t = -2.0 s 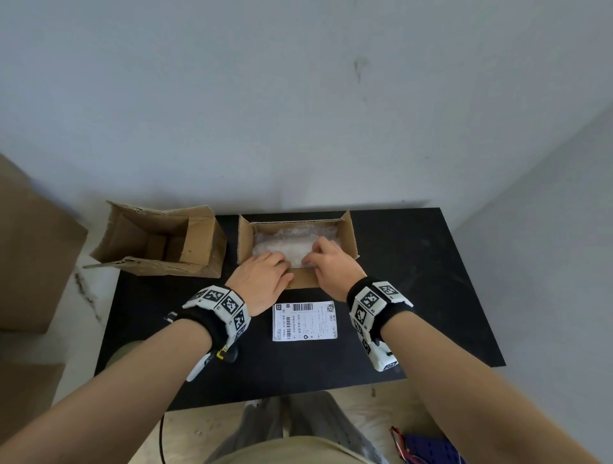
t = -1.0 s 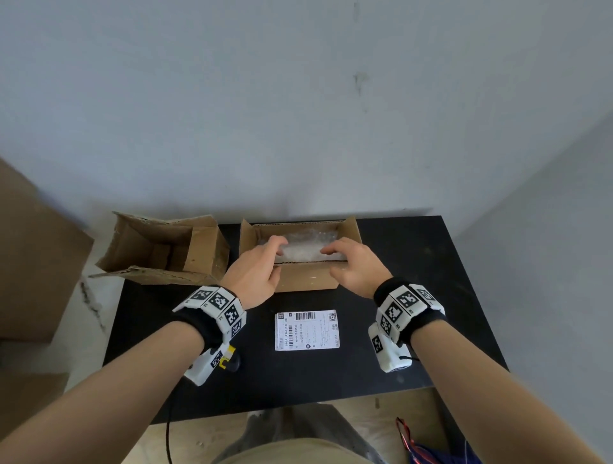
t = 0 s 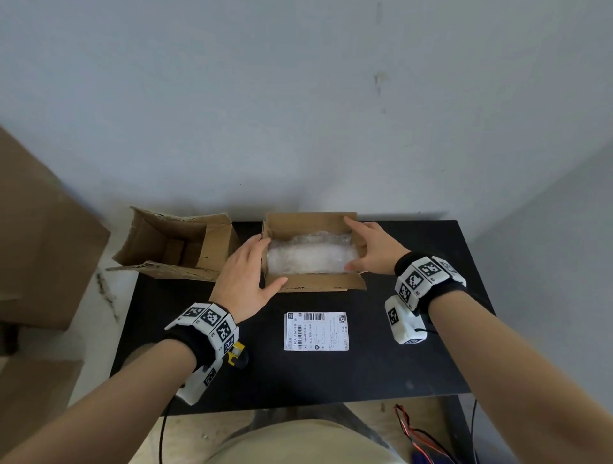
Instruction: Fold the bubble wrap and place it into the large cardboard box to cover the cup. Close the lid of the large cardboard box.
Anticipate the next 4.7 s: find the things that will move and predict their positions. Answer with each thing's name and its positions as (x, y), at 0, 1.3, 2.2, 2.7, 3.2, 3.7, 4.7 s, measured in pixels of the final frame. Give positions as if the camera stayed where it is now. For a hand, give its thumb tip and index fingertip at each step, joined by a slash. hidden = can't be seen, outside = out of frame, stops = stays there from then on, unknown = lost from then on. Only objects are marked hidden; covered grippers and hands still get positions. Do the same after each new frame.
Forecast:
brown cardboard shipping box: (311, 253) (313, 257) (313, 259) (309, 260) (308, 261) (297, 272) (279, 285)
left hand: (285, 278)/(268, 239) (289, 278)/(280, 242) (286, 260)/(283, 214) (286, 259)/(290, 243) (292, 282)/(287, 248) (282, 292)/(289, 257) (260, 296)/(270, 268)
right hand: (345, 267)/(346, 217) (343, 259)/(350, 247) (343, 261)/(352, 229) (337, 265)/(326, 246) (323, 277)/(320, 247) (310, 293)/(305, 268) (290, 298)/(288, 286)

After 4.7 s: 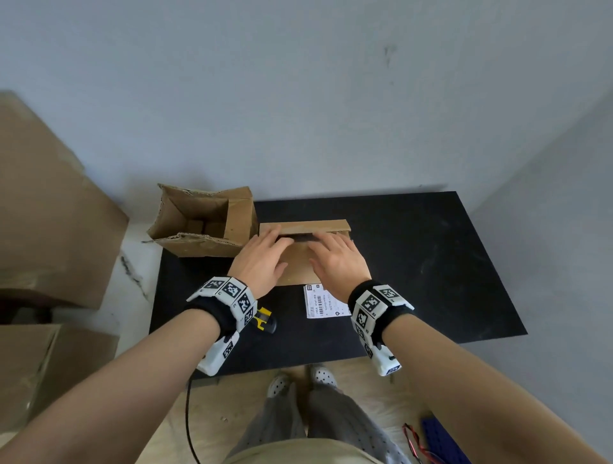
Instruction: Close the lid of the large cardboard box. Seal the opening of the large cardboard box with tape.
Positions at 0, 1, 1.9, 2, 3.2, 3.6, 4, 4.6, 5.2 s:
yellow-green tape roll: hidden (186, 340) (202, 321) (215, 313) (277, 241) (302, 234) (308, 229) (309, 235) (314, 226)
left hand: (287, 260)/(294, 234) (188, 373)/(186, 348) (206, 331)/(204, 315) (218, 321)/(216, 308) (280, 251)/(279, 244) (302, 228)/(299, 230) (306, 219)/(304, 225) (310, 226)/(309, 226) (298, 231)/(310, 201)
right hand: (315, 261)/(311, 250) (211, 346)/(203, 336) (261, 312)/(234, 296) (281, 301)/(251, 287) (317, 262)/(309, 234) (317, 260)/(310, 233) (323, 246)/(315, 235) (323, 233)/(317, 239) (342, 228)/(342, 232)

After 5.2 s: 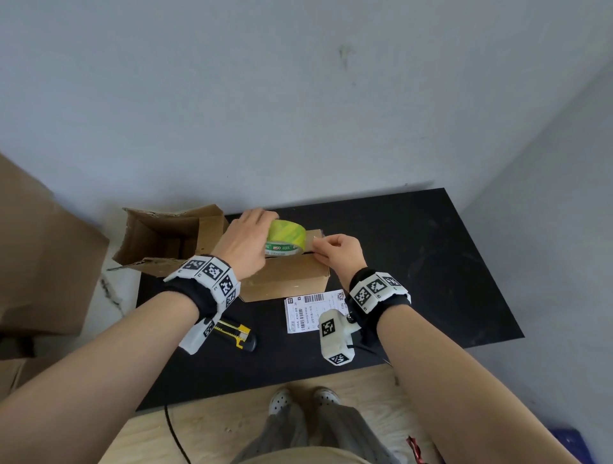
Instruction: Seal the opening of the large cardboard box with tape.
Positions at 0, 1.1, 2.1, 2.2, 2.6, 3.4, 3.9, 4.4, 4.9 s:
brown cardboard shipping box: (284, 270) (284, 270) (284, 270) (284, 270) (287, 269) (295, 265) (298, 262) (296, 260) (303, 258)
yellow-green tape roll: (283, 238) (279, 238) (286, 241) (286, 241) (286, 243) (295, 239) (300, 234) (282, 236) (302, 231)
left hand: (266, 245)/(277, 213) (265, 238)/(264, 236) (276, 244)/(265, 236) (275, 244)/(266, 236) (274, 247)/(267, 239) (281, 244)/(271, 237) (286, 240)/(275, 240) (265, 241)/(259, 230) (287, 236)/(280, 228)
right hand: (313, 239)/(315, 242) (339, 241)/(336, 244) (326, 250)/(336, 256) (327, 262)/(333, 255) (309, 291)/(313, 226) (320, 280)/(317, 225) (312, 273)/(326, 217) (312, 271)/(324, 219) (316, 272)/(323, 209)

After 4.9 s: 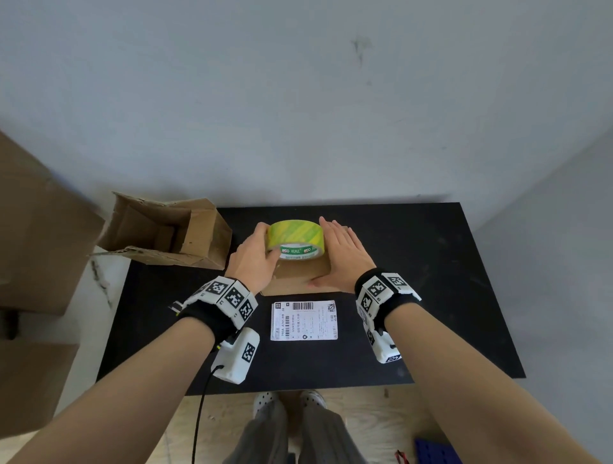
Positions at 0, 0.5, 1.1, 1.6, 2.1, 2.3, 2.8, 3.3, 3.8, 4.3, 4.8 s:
brown cardboard shipping box: (295, 267) (295, 268) (296, 260) (308, 261) (319, 261) (319, 259) (317, 259) (331, 258) (325, 263) (324, 258) (288, 235)
yellow-green tape roll: (295, 239) (294, 240) (259, 238) (258, 238) (267, 242) (268, 241) (268, 246) (268, 254) (269, 256) (262, 268) (232, 282)
left hand: (279, 243)/(273, 233) (278, 246)/(280, 225) (275, 232)/(264, 232) (278, 240)/(265, 239) (282, 238)/(264, 249) (282, 238)/(264, 248) (283, 240)/(268, 249) (284, 245)/(269, 255) (286, 246)/(272, 255) (264, 263)/(265, 264) (242, 274)/(252, 260)
right hand: (307, 283)/(322, 217) (309, 284)/(323, 221) (313, 284)/(325, 222) (325, 287)/(337, 225) (335, 286)/(349, 225) (336, 286)/(348, 225) (328, 283)/(345, 223) (279, 280)/(293, 239) (336, 272)/(368, 240) (279, 291)/(273, 247) (269, 290)/(243, 245)

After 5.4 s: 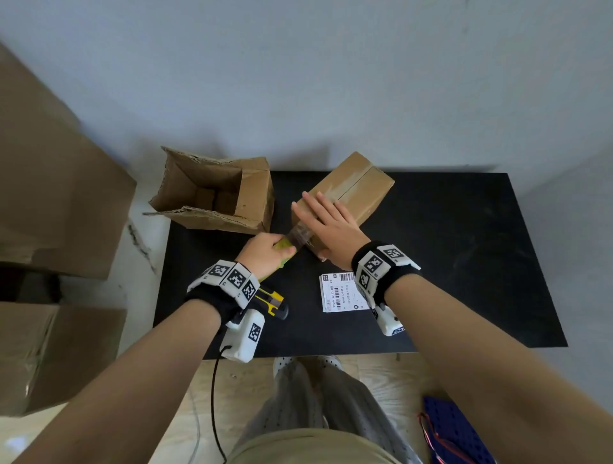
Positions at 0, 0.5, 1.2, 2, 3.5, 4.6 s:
brown cardboard shipping box: (347, 198) (341, 194) (299, 219) (283, 227) stops
yellow-green tape roll: (280, 254) (270, 249) (248, 264) (243, 271) (258, 281) (259, 279)
yellow and black utility knife: (268, 300) (268, 300) (268, 300) (261, 291) (297, 269) (324, 296)
left hand: (296, 247)/(295, 246) (283, 245)/(286, 228) (263, 258)/(269, 239) (255, 263)/(263, 243) (264, 250)/(265, 255) (269, 255)/(268, 254)
right hand: (323, 254)/(297, 203) (320, 252)/(299, 199) (297, 280)/(298, 238) (269, 314)/(272, 283) (305, 301)/(304, 284) (319, 315)/(333, 307)

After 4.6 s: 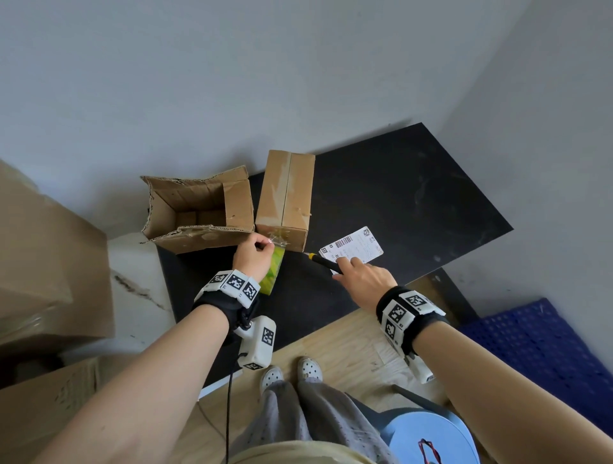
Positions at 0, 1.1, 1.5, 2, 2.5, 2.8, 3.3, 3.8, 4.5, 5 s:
brown cardboard shipping box: (285, 198) (287, 198) (290, 193) (292, 190) (293, 190) (291, 194) (304, 195) (320, 193) stops
yellow-green tape roll: (271, 268) (270, 274) (262, 277) (266, 278) (266, 278) (270, 277) (273, 273) (298, 262) (287, 253) (285, 246)
yellow and black utility knife: (329, 264) (319, 275) stops
left hand: (271, 243)/(270, 244) (270, 245)/(270, 245) (266, 256)/(268, 256) (270, 254)/(270, 253) (270, 253)/(270, 252) (276, 252)/(276, 249) (280, 253)/(282, 245) (311, 240)/(309, 230) (302, 237)/(282, 259) (301, 223)/(276, 245)
right hand: (335, 273)/(342, 264) (294, 234)/(289, 212) (293, 230)/(280, 207) (286, 236)/(285, 216) (291, 235)/(287, 216) (296, 228)/(293, 217) (339, 228)/(304, 205) (310, 232)/(314, 233) (341, 218)/(343, 224) (358, 213)/(356, 219)

